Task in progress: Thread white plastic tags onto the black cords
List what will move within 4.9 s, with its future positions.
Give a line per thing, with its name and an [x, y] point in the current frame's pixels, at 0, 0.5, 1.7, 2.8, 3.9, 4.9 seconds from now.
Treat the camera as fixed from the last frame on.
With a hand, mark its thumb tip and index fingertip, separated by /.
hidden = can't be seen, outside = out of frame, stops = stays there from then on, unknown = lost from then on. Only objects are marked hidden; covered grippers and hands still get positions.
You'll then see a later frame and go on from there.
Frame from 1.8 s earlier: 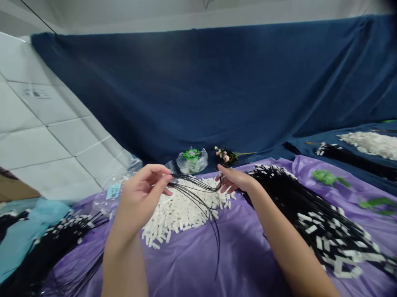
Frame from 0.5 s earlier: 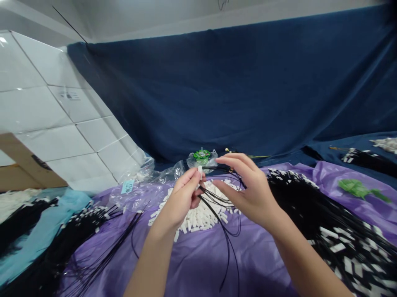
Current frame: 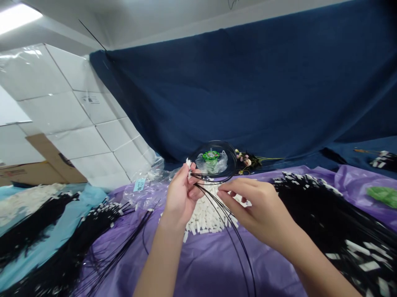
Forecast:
black cord bundle with white tags: [212, 183] [213, 182] [207, 186] [217, 201] [223, 204] [223, 202]
left hand: [189, 163]/[193, 170] [192, 162]/[197, 169] [186, 163]/[189, 171] [200, 172]/[208, 184] [207, 173]/[210, 192] [206, 169]/[210, 183]
right hand: [222, 196]/[219, 198] [219, 197]/[219, 207] [241, 195]/[241, 196] [231, 191]/[229, 196] [235, 191]/[231, 196] [238, 181]/[235, 172]

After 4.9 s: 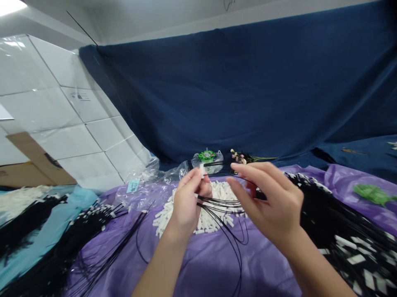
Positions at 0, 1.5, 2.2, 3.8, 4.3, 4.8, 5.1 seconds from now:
black cord bundle with white tags: [218, 202] [202, 183] [193, 184] [206, 185] [215, 201] [220, 202] [220, 203]
left hand: [202, 169]/[206, 182] [183, 167]/[187, 174] [186, 168]/[185, 175] [185, 166]/[188, 173] [198, 169]/[205, 182] [203, 171]/[210, 188] [203, 171]/[211, 188]
right hand: [233, 180]/[231, 171] [206, 236]/[200, 240] [204, 221]/[208, 227] [359, 208]/[357, 209] [230, 199]/[225, 197] [231, 186]/[226, 191] [232, 186]/[225, 190]

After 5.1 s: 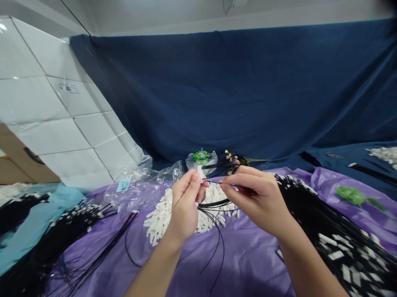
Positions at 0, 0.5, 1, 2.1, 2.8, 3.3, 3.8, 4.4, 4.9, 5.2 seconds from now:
black cord bundle with white tags: [215, 202] [215, 205] [211, 201] [204, 179] [206, 181] [213, 199] [213, 202] [213, 204] [215, 205] [215, 207]
left hand: [198, 171]/[206, 187] [202, 172]/[208, 188] [194, 168]/[198, 181] [182, 169]/[186, 172] [181, 167]/[186, 174] [195, 169]/[200, 183] [198, 169]/[204, 184] [199, 169]/[204, 185] [202, 170]/[206, 186] [206, 172]/[210, 189]
right hand: [226, 186]/[220, 190] [222, 186]/[218, 191] [228, 184]/[223, 178] [213, 191]/[214, 197] [287, 140]/[273, 139] [223, 184]/[222, 189] [230, 188]/[224, 195] [230, 187]/[222, 190] [226, 184]/[219, 184] [221, 183]/[215, 188]

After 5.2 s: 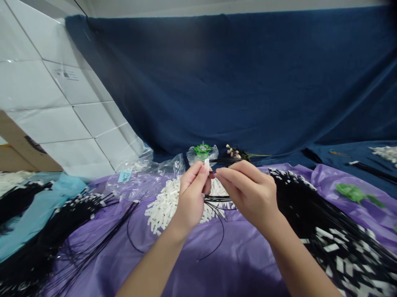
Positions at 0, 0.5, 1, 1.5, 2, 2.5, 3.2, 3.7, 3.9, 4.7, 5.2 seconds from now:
black cord bundle with white tags: [216, 198] [212, 191] [192, 166] [192, 166] [212, 179] [214, 191] [214, 194] [214, 196] [211, 192] [198, 164] [211, 170]
left hand: [208, 164]/[211, 180] [198, 158]/[203, 170] [177, 158]/[177, 162] [175, 158]/[177, 161] [184, 156]/[190, 165] [199, 161]/[202, 176] [200, 163]/[208, 178] [204, 163]/[209, 180] [198, 159]/[203, 174] [179, 156]/[181, 159] [183, 157]/[191, 170]
right hand: [223, 174]/[217, 180] [226, 178]/[224, 170] [210, 211]/[202, 199] [297, 185]/[284, 178] [307, 176]/[298, 168] [226, 176]/[221, 177] [228, 176]/[222, 179] [222, 178]/[217, 184] [223, 178]/[216, 176] [245, 157]/[239, 156] [238, 166]/[242, 163]

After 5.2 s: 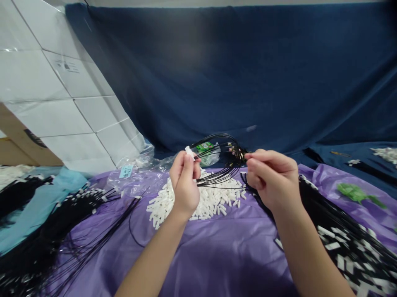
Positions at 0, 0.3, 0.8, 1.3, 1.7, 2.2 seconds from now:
black cord bundle with white tags: [218, 167] [217, 167] [220, 168] [224, 177] [225, 185] [224, 186]
left hand: [189, 153]/[197, 166] [190, 155]/[198, 165] [192, 157]/[202, 165] [202, 156]/[209, 167] [211, 158]/[215, 173] [211, 158]/[213, 175]
right hand: [247, 162]/[251, 159] [230, 172]/[231, 178] [234, 172]/[235, 178] [240, 168]/[237, 173] [231, 172]/[224, 175] [229, 171]/[224, 171]

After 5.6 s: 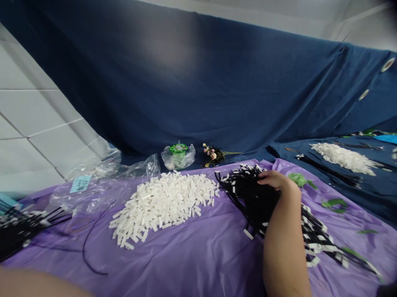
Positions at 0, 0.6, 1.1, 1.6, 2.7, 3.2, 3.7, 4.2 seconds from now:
black cord bundle with white tags: hidden hidden [140, 179] [185, 216] [190, 216] [182, 206] [167, 217] [183, 213]
right hand: [258, 181]/[258, 177] [266, 172]/[269, 164] [221, 171]/[217, 159] [187, 184]/[194, 192] [183, 185]/[187, 195] [187, 174]/[188, 185] [188, 195]/[189, 191] [193, 178]/[195, 176]

